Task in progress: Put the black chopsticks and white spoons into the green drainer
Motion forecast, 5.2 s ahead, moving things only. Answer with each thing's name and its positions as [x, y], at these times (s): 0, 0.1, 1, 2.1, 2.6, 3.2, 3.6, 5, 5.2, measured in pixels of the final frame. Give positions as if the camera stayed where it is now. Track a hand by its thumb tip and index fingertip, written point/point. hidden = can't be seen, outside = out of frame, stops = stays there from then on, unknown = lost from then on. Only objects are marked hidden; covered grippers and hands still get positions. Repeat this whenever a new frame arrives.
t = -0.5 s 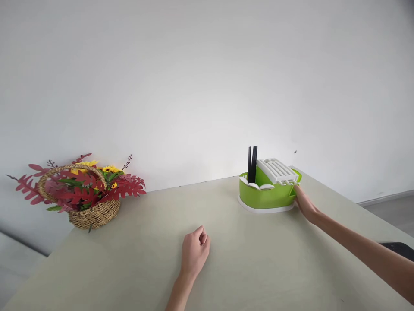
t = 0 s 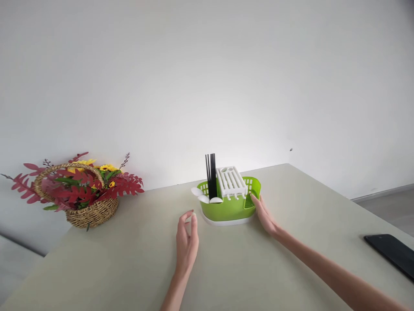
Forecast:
green drainer with white rack: [228, 200] [223, 204] [215, 225] [214, 229] stops
bunch of black chopsticks: [212, 179] [206, 181] [198, 205] [121, 200] [94, 274] outside hidden hidden hidden
bunch of white spoons: [205, 198] [198, 201] [183, 228] [180, 228] [180, 228] [180, 228] [180, 228] [179, 234] [170, 227]
left hand: [195, 217]/[193, 214] [185, 216]/[184, 210] [160, 199]/[179, 199] [86, 181]/[97, 174] unknown
right hand: [254, 196]/[249, 189] [248, 199]/[244, 192] [244, 216]/[236, 206] [245, 224]/[245, 203] [248, 229]/[251, 206] [253, 229]/[255, 209] [254, 226]/[256, 209] [252, 226]/[253, 211] [252, 226]/[252, 212]

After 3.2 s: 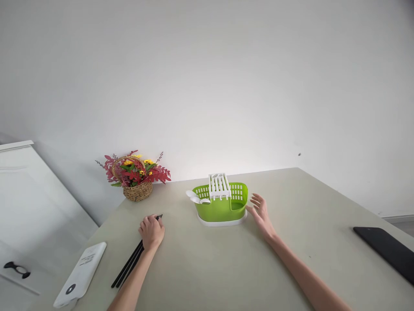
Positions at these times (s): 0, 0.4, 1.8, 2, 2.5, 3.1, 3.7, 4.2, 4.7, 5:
bunch of white spoons: [197, 199] [197, 199] [195, 194] [190, 190] [171, 189] [164, 231] [166, 242] stops
left hand: [158, 219]/[155, 218] [182, 200]/[178, 189] [196, 181]/[189, 192] [186, 174]/[183, 185] [168, 181]/[168, 189] [174, 213]/[166, 218] [180, 220]/[170, 225] [183, 217]/[174, 228] [185, 184]/[185, 187] [235, 181]/[225, 171]

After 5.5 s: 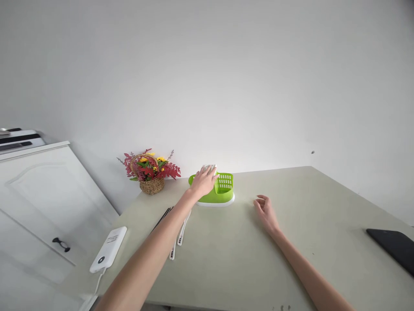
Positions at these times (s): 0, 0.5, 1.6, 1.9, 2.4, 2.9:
green drainer with white rack: [213, 188] [190, 186] [179, 188] stops
left hand: [218, 175]/[218, 167] [188, 176]/[190, 169] [213, 240]/[216, 237] [209, 250]/[213, 250] [207, 252]/[211, 253] [208, 252]/[213, 254]
right hand: [254, 200]/[256, 196] [252, 202]/[255, 198] [252, 204]/[252, 202] [252, 205]/[251, 206] stops

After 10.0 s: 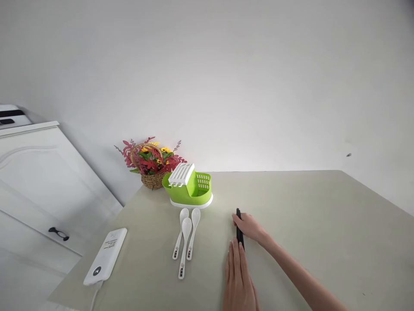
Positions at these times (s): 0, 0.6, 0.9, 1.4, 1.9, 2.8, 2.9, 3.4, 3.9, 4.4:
green drainer with white rack: [188, 187] [188, 187] [188, 187] [187, 190] [222, 185] [264, 186] stops
bunch of black chopsticks: [241, 239] [238, 243] [238, 244] [240, 260] stops
bunch of white spoons: [186, 239] [186, 239] [186, 239] [186, 239] [186, 239] [186, 239] [187, 238] [188, 232] [193, 227] [258, 236]
left hand: [241, 279]/[241, 247] [240, 277]/[240, 248] [243, 279]/[241, 248] [243, 286]/[235, 251] [243, 285]/[237, 252] [191, 243]/[175, 228] [191, 243]/[175, 230] [188, 239]/[183, 231] [191, 237]/[190, 231] [255, 251]/[257, 242]
right hand: [233, 216]/[237, 227] [235, 217]/[235, 215] [225, 203]/[224, 194] [201, 203]/[202, 199] [237, 193]/[238, 190] [312, 236]/[310, 218] [315, 239]/[311, 223] [303, 216]/[300, 212] [304, 215]/[301, 212] [301, 216]/[297, 215]

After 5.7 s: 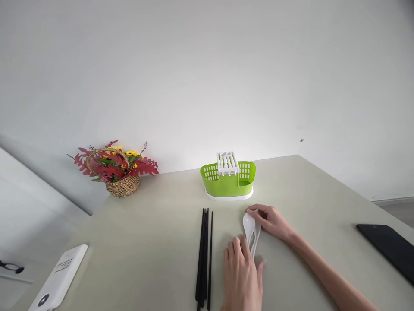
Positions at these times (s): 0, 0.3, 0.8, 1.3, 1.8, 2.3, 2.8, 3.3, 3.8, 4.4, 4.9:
bunch of black chopsticks: [204, 257] [204, 257] [192, 264] [197, 267] [201, 264] stops
bunch of white spoons: [252, 238] [250, 249] stops
pair of black chopsticks: hidden hidden hidden [196, 255] [177, 247] [177, 246] [177, 230] [180, 221] [206, 157] [214, 166] [205, 169]
left hand: [255, 258]/[248, 238] [212, 252]/[206, 237] [193, 260]/[195, 251] [188, 258]/[189, 256] [170, 252]/[171, 256] [172, 263]/[174, 262] [178, 242]/[183, 237] [183, 233]/[186, 232] [174, 222]/[178, 227] stops
right hand: [250, 211]/[248, 215] [258, 203]/[257, 210] [237, 219]/[239, 225] [194, 282]/[201, 289] outside outside [154, 233]/[160, 222] [165, 213]/[173, 216] [201, 138]/[210, 146] [206, 147]/[213, 147] [194, 245]/[195, 239]

